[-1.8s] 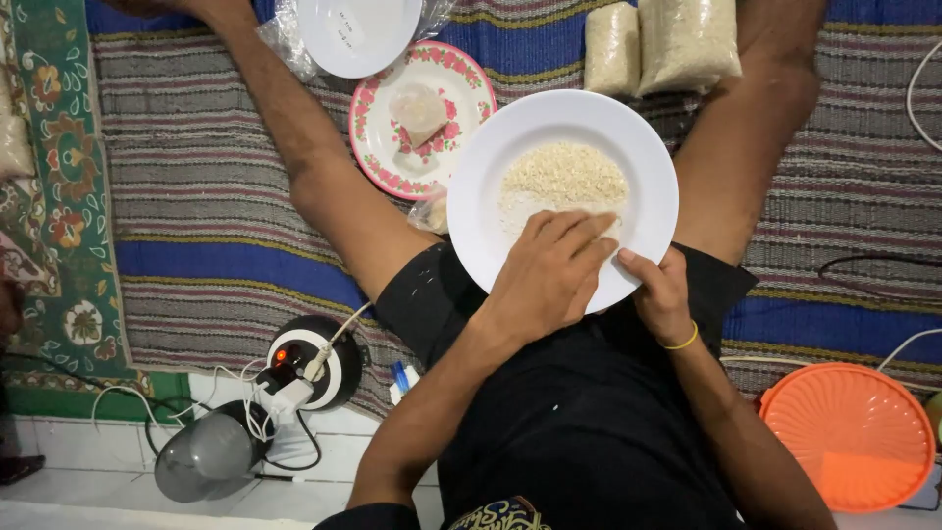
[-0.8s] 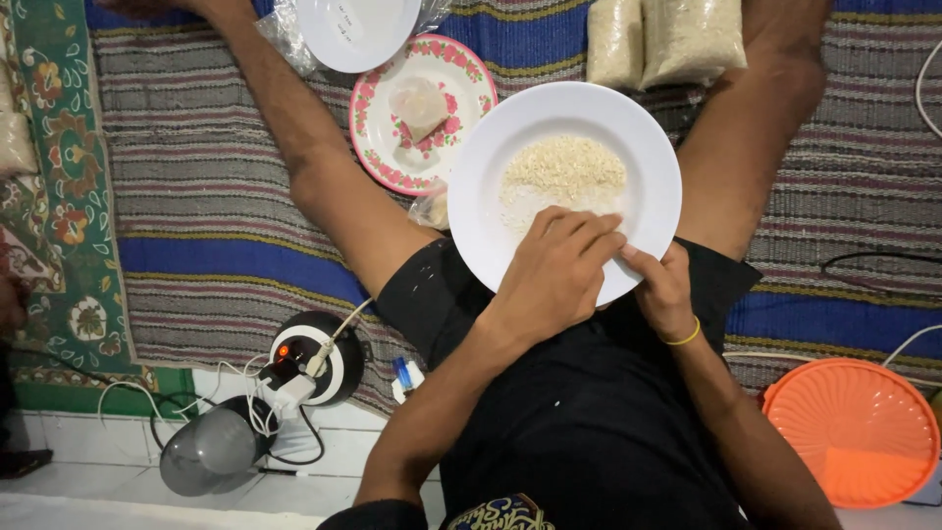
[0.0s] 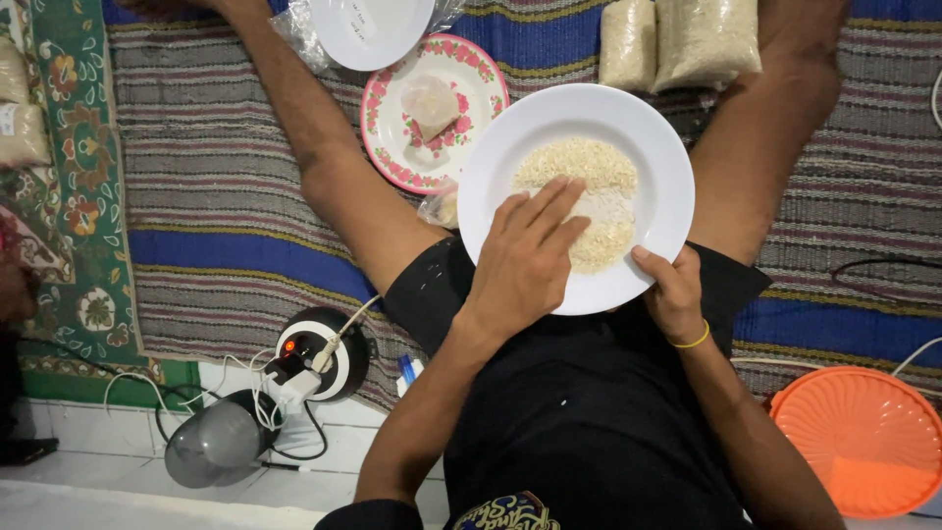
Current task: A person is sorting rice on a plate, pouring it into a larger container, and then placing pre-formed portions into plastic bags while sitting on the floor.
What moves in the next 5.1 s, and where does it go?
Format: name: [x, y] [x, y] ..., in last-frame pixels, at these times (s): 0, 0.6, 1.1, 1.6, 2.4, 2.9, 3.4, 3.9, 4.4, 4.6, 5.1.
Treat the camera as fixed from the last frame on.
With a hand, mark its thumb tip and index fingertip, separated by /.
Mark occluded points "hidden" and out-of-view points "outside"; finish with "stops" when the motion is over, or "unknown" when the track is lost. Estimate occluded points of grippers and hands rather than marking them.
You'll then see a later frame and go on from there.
left hand: [562, 240]/[586, 218] [558, 264]/[582, 245] [535, 232]/[555, 209] [547, 254]/[569, 236] [581, 263]/[605, 233] [573, 250]/[570, 197] [565, 250]/[549, 197] [553, 235]/[555, 200] [556, 246]/[580, 210] [552, 243]/[575, 208] [417, 216]/[413, 193]

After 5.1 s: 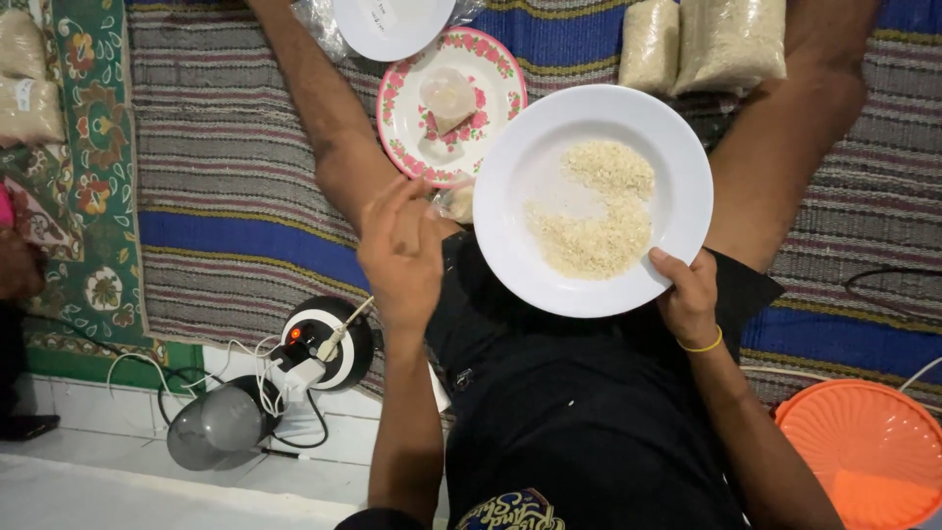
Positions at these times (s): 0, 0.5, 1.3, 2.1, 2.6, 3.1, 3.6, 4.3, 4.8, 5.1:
left hand: [431, 210]/[428, 186] [515, 223]/[533, 209] [543, 243]/[559, 206] [552, 219]/[553, 187] [549, 227]/[552, 184] [519, 197]/[533, 157] [479, 209]/[510, 169] [535, 201]/[540, 143] [513, 216]/[532, 167] [527, 214]/[544, 159]
right hand: [652, 254]/[650, 266] [656, 256]/[648, 264] [655, 260]/[647, 259] [657, 262]/[648, 259] [655, 264]/[644, 259] [652, 262]/[641, 256] [654, 262]/[646, 255] [655, 262]/[648, 256] [659, 261]/[651, 258] [663, 263]/[649, 236]

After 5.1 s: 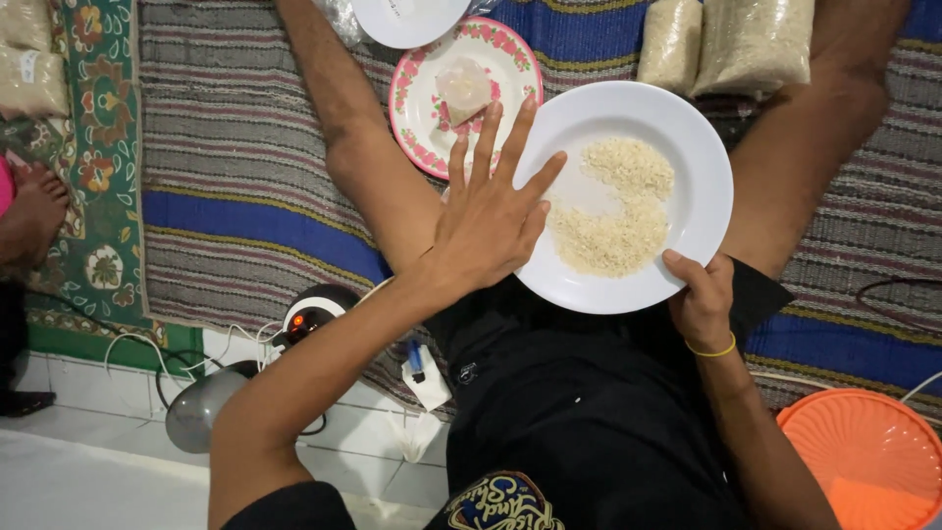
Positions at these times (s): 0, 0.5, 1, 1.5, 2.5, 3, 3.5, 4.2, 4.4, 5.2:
white deep plate with rice: [617, 197] [610, 204] [610, 204] [612, 201] [652, 170] [640, 171] [619, 192] [615, 204] [612, 210] [595, 214]
left hand: [542, 207]/[562, 152] [549, 217]/[555, 155] [522, 251]/[521, 213] [540, 305]/[540, 241] [483, 245]/[486, 236] [477, 199]/[473, 194] [493, 222]/[491, 186] [512, 223]/[546, 243] [509, 222]/[536, 236] [501, 210]/[505, 222]
right hand: [677, 263]/[664, 236] [672, 262]/[663, 239] [670, 255]/[661, 256] [675, 249]/[671, 255] [696, 242]/[681, 233] [682, 242]/[672, 239] [674, 255]/[665, 250] [700, 244]/[683, 247] [690, 245]/[680, 251] [664, 245]/[670, 265]

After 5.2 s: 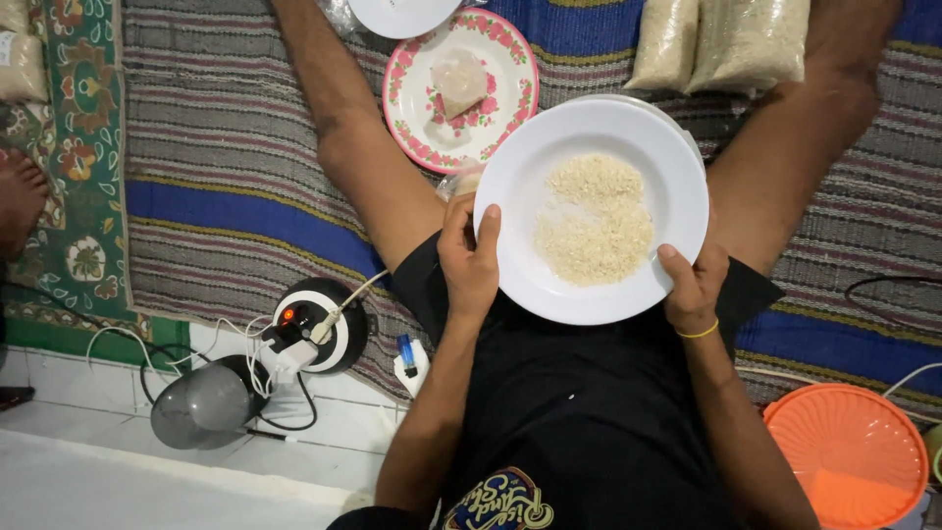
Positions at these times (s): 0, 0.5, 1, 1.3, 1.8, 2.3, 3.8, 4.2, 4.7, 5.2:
left hand: [498, 205]/[502, 217] [534, 223]/[532, 198] [581, 237]/[575, 204] [627, 249]/[633, 225] [616, 232]/[619, 207] [615, 220]/[614, 194] [659, 266]/[659, 219] [623, 268]/[615, 212] [575, 263]/[595, 257] [598, 271]/[623, 255]
right hand: [659, 242]/[664, 261] [660, 248]/[652, 241] [672, 252]/[674, 268] [670, 254]/[674, 269] [664, 255]/[671, 267] [661, 251]/[667, 265] [657, 244]/[661, 256] [658, 234]/[670, 246] [658, 236]/[665, 245] [660, 242]/[666, 253]

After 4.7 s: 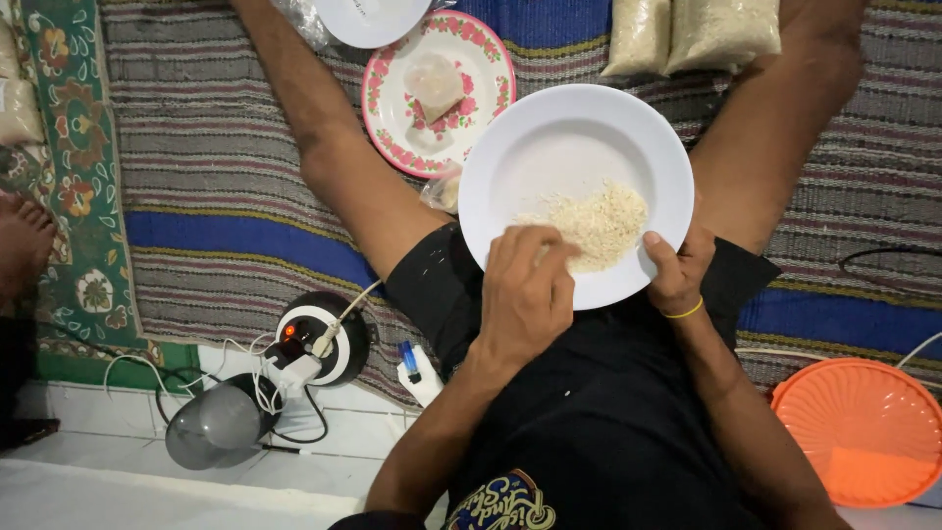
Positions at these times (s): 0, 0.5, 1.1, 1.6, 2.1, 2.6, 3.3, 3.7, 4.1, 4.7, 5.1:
left hand: [560, 259]/[580, 251] [583, 265]/[608, 247] [575, 255]/[595, 229] [571, 248]/[589, 211] [576, 216]/[590, 178] [573, 225]/[592, 202] [576, 208]/[585, 167] [597, 209]/[598, 157] [586, 213]/[567, 160] [621, 228]/[603, 161] [578, 211]/[554, 159]
right hand: [643, 225]/[652, 232] [647, 230]/[655, 241] [649, 229]/[652, 224] [647, 230]/[658, 233] [644, 234]/[648, 218] [643, 231]/[651, 224] [646, 227]/[654, 190] [643, 233]/[665, 174] [644, 232]/[654, 200] [648, 241]/[663, 184] [642, 228]/[655, 190]

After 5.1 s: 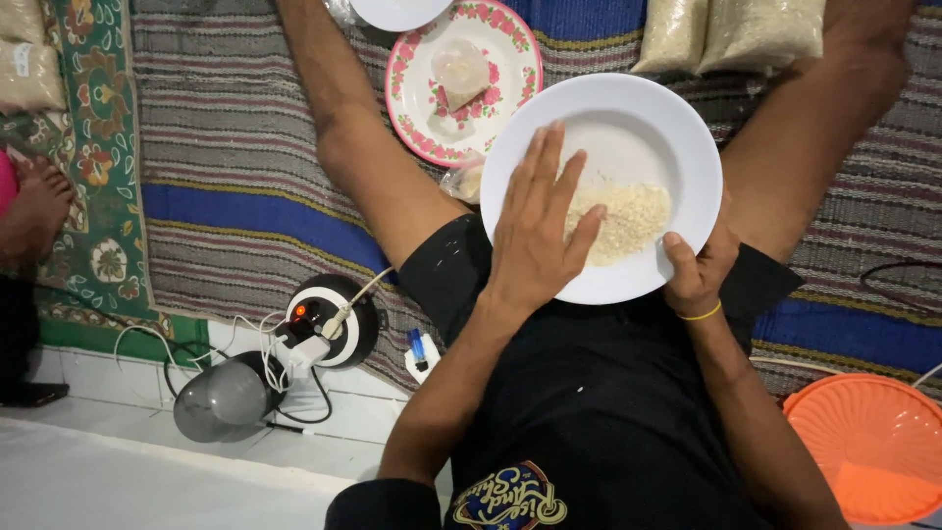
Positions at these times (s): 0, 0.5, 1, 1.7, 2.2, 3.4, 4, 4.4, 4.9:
white deep plate with rice: [602, 190] [602, 190] [602, 189] [603, 190] [646, 117] [726, 70] [748, 63] [783, 71] [737, 86]
small translucent plastic cup: hidden hidden hidden hidden hidden hidden hidden [628, 222] [648, 238]
left hand: [604, 205]/[582, 150] [621, 242]/[604, 191] [605, 236]/[587, 184] [557, 217]/[548, 179] [511, 179]/[522, 139] [627, 203]/[592, 179] [607, 201]/[594, 185] [582, 227]/[595, 200] [616, 236]/[624, 215]
right hand: [667, 227]/[682, 189] [667, 231]/[692, 173] [665, 231]/[675, 219] [672, 229]/[681, 202] [743, 189]/[744, 163] [704, 185]/[723, 132] [740, 174]/[770, 111] [757, 200]/[797, 129] [733, 213]/[731, 157]

